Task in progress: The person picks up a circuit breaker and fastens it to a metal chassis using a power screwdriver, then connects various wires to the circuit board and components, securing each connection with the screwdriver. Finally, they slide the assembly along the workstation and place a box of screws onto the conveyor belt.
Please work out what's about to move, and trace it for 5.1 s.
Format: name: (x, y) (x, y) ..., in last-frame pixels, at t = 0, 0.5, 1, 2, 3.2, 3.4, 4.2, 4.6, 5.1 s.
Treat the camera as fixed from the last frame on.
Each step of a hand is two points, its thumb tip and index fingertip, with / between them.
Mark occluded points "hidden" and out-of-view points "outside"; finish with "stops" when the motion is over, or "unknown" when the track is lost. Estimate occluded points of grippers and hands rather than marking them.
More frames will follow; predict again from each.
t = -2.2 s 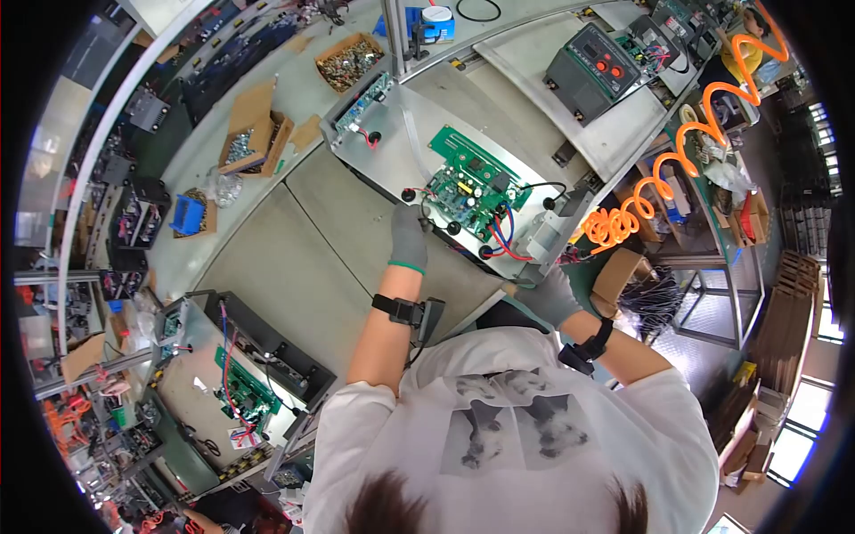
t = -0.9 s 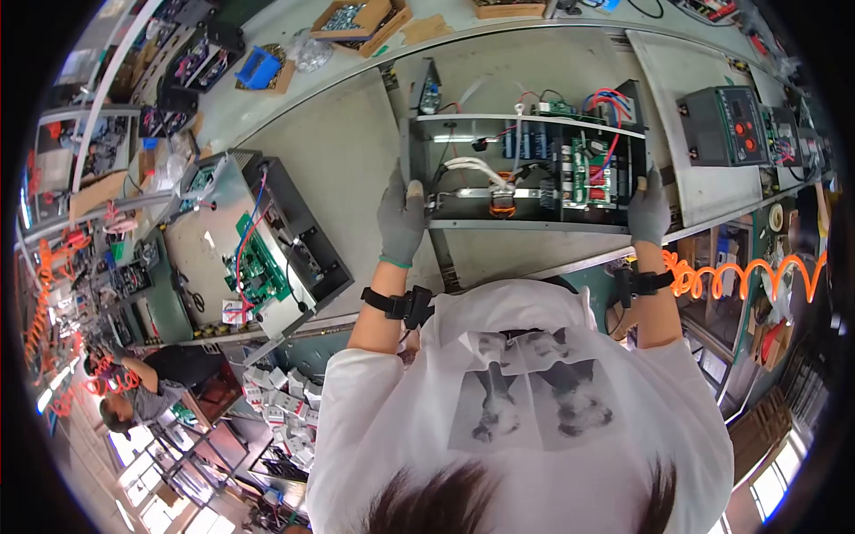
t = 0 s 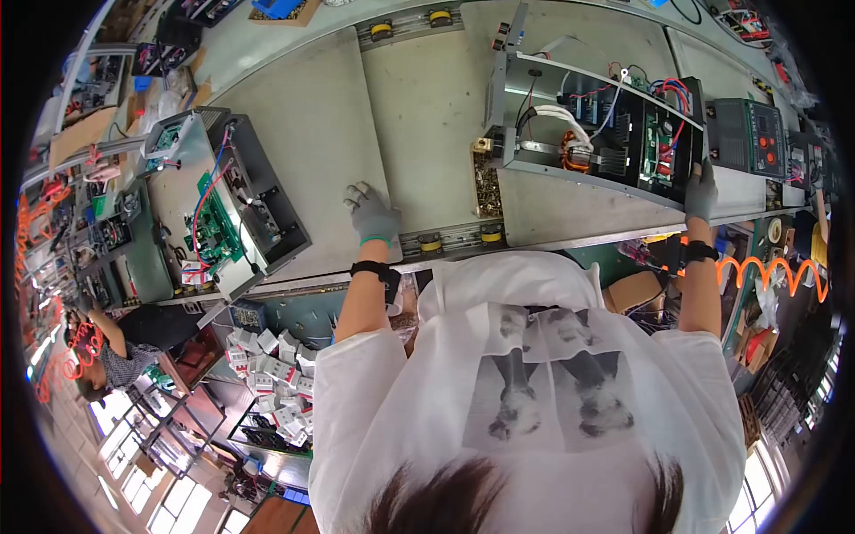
open metal chassis with circuit boards: (598, 127) (606, 128) (602, 125) (633, 134) stops
red pneumatic screwdriver: (621, 251) (621, 251) (621, 251) (621, 251) (749, 249) (746, 230) (727, 204) (722, 195) (711, 191)
gray conveyor pallet: (305, 167) (295, 159) (309, 139) stops
gray conveyor pallet: (588, 123) (607, 132) (601, 135) (637, 133) stops
left hand: (393, 210)/(357, 184) (395, 192)/(367, 174) (470, 210)/(467, 202) (430, 192)/(425, 186) (605, 187)/(599, 187) (665, 204)/(662, 209) (674, 173)/(665, 198) (659, 149)/(667, 172) (627, 136)/(643, 128)
right hand: (697, 163)/(704, 156) (698, 164)/(704, 158) (700, 172)/(707, 163) (624, 284)/(630, 276) (793, 267)/(797, 256) (800, 258)/(800, 246) (789, 227)/(785, 211) (788, 204)/(786, 193) (762, 181)/(757, 177)

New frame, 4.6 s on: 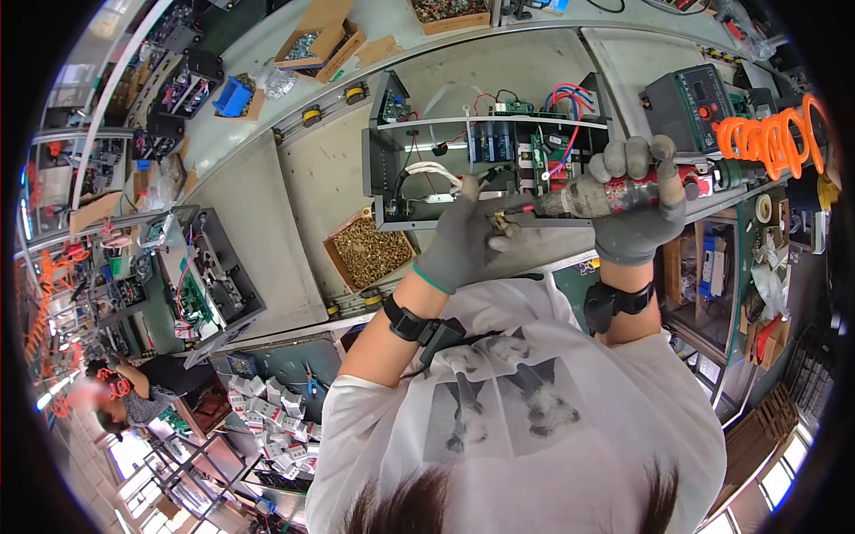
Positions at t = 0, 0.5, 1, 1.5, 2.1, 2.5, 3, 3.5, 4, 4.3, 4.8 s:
red pneumatic screwdriver: (617, 195) (627, 189) (602, 200) (601, 201) (602, 204) (598, 205) (595, 208) (624, 183) (598, 184) (593, 191) (573, 193)
left hand: (480, 178)/(513, 197) (481, 170)/(497, 155) (472, 218)/(494, 211) (461, 209)/(461, 204) (477, 203)/(479, 199) (495, 195)/(492, 189) (502, 188)/(494, 190) (493, 194)/(493, 192) (495, 194)/(495, 190) (499, 193)/(496, 191) (489, 191)/(489, 190)
right hand: (670, 174)/(660, 159) (659, 157)/(650, 155) (620, 176)/(610, 170) (616, 177)/(606, 174) (617, 183)/(605, 176) (617, 184)/(604, 174) (614, 184)/(603, 172) (645, 167)/(641, 150) (579, 176)/(581, 160) (566, 182)/(573, 171) (523, 194)/(531, 177)

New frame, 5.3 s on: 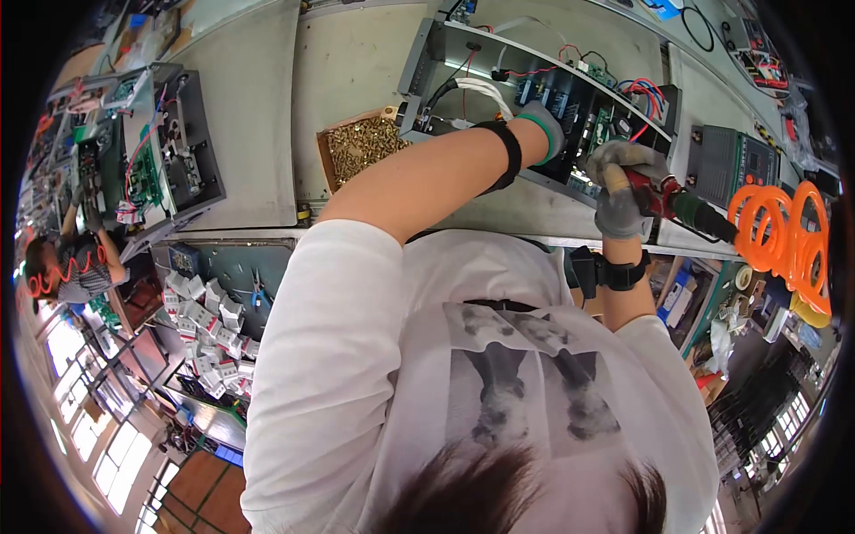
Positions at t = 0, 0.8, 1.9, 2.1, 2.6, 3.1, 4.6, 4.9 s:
red pneumatic screwdriver: (649, 191) (646, 173) (716, 183) (714, 187) (726, 198) (728, 213) (686, 221) (681, 221)
left hand: (533, 151)/(540, 146) (537, 150)/(541, 146) (574, 117)/(580, 140) (597, 131)/(593, 152) (597, 108)/(613, 149) (530, 82)/(496, 79) (517, 142)/(533, 140) (561, 143)/(545, 131)
right hand: (600, 166)/(622, 159) (602, 152)/(619, 140) (751, 198)/(759, 164) (748, 202)/(753, 164) (757, 213)/(765, 182) (747, 219)/(753, 198) (712, 217)/(706, 198) (702, 210)/(697, 194)

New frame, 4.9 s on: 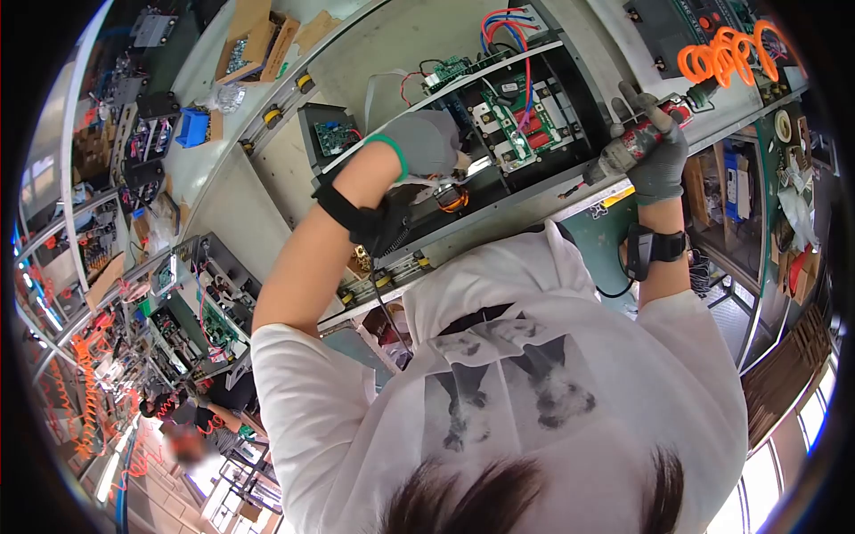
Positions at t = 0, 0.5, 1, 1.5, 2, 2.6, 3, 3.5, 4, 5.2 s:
red pneumatic screwdriver: (639, 140) (633, 141) (632, 139) (635, 137) (634, 138) (635, 136) (639, 135) (635, 139) (639, 132) (509, 41)
left hand: (455, 160)/(441, 156) (446, 171)/(464, 169) (462, 138)/(463, 140) (460, 130)/(461, 146) (420, 139)/(408, 144) (423, 157)/(429, 149) (453, 148)/(459, 148) (462, 143)/(459, 137) (457, 146)/(455, 142) (458, 145)/(459, 135)
right hand: (653, 112)/(641, 95) (648, 106)/(634, 94) (647, 106)/(632, 92) (646, 105)/(630, 92) (647, 106)/(630, 94) (647, 108)/(632, 95) (648, 108)/(632, 97) (651, 110)/(630, 99) (650, 108)/(634, 93) (475, 59)/(469, 30)

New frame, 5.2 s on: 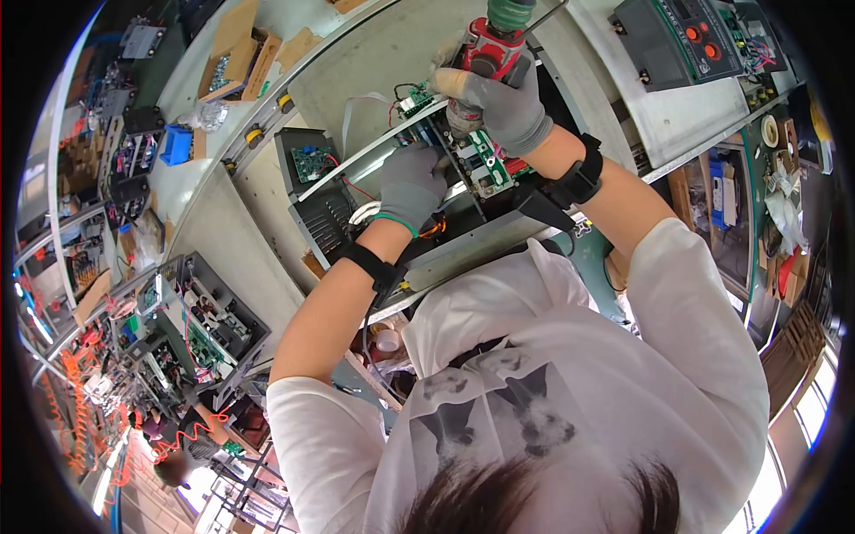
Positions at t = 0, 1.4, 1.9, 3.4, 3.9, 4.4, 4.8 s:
red pneumatic screwdriver: (484, 64) (409, 93) (424, 109) (657, 121) (659, 164) (678, 164) (711, 167)
left hand: (436, 169)/(437, 159) (437, 159)/(433, 154) (431, 160)/(429, 152) (468, 190)/(480, 180) (496, 179)/(514, 174) (505, 169)/(546, 186) (520, 168)/(500, 163)
right hand: (449, 85)/(442, 53) (392, 140)/(383, 87) (404, 153)/(392, 104) (669, 100)/(658, 60) (685, 150)/(681, 107) (711, 148)/(697, 106) (750, 158)/(746, 130)

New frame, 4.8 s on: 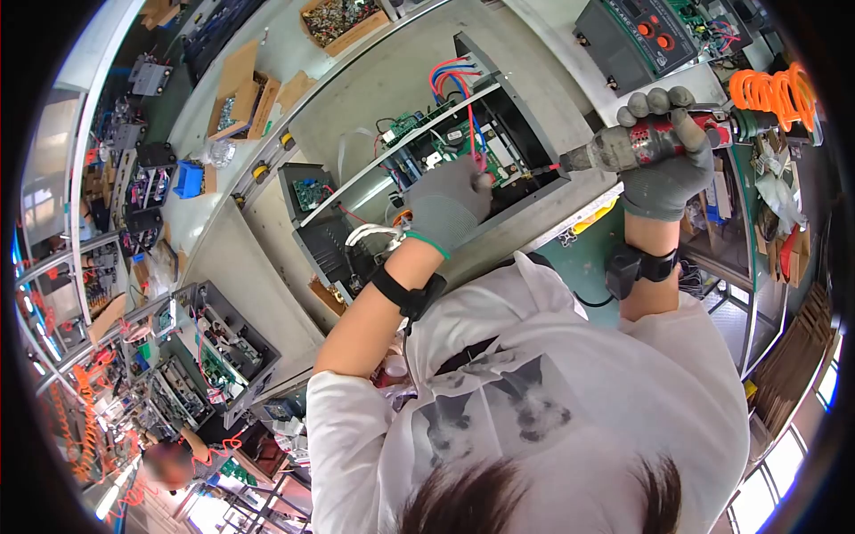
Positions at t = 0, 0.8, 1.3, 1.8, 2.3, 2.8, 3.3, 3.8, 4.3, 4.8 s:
red pneumatic screwdriver: (648, 142) (635, 134) (615, 122) (606, 115) (591, 116) (542, 113) (511, 129) (526, 122) (507, 119) (499, 109)
left hand: (487, 180)/(471, 178) (456, 138)/(461, 152) (460, 139)/(461, 148) (471, 173)/(455, 182) (443, 147)/(450, 161) (446, 147)/(449, 160) (443, 149)/(439, 146) (450, 149)/(442, 158) (441, 161)/(457, 140) (424, 165)/(442, 151)
right hand: (684, 122)/(677, 97) (659, 112)/(652, 87) (635, 100)/(628, 76) (621, 89)/(614, 68) (605, 89)/(597, 67) (544, 93)/(541, 67) (495, 128)/(497, 97) (528, 108)/(528, 79) (501, 107)/(497, 77) (474, 127)/(465, 94)

